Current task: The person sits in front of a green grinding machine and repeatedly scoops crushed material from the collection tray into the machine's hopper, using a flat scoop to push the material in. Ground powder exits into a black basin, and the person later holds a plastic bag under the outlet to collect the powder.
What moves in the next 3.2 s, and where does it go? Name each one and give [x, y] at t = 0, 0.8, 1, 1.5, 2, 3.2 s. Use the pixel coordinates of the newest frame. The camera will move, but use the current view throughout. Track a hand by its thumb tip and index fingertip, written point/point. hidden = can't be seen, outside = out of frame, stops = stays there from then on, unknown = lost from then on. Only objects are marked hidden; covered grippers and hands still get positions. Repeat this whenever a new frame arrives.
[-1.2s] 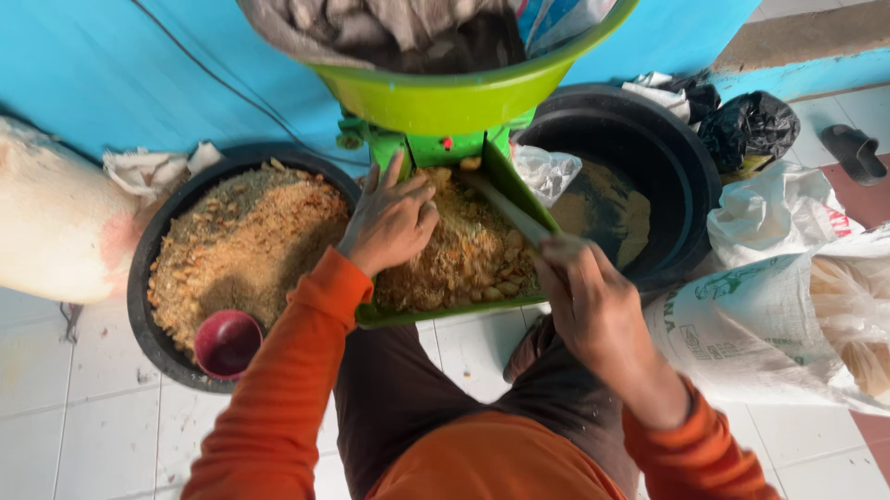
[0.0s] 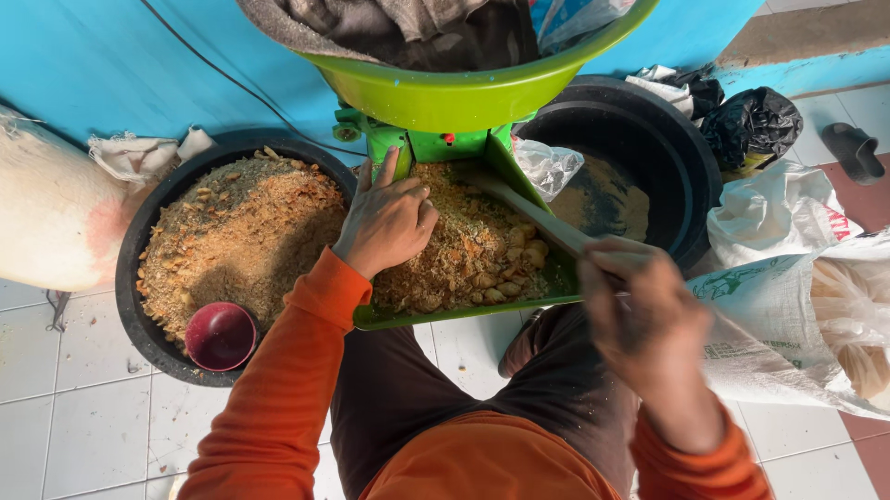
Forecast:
long flat wooden spatula: [542, 222] [521, 225] [523, 216] [581, 227] [722, 214] [599, 158]
left hand: [425, 207]/[415, 204] [419, 203]/[421, 189] [412, 216]/[427, 186] [418, 198]/[426, 178] [571, 224]/[602, 190] [577, 314]/[584, 297]
right hand: [588, 273]/[603, 268] [539, 270]/[551, 264] [532, 253]/[544, 246] [655, 277]/[676, 269] [839, 262]/[833, 269] [606, 145]/[602, 148]

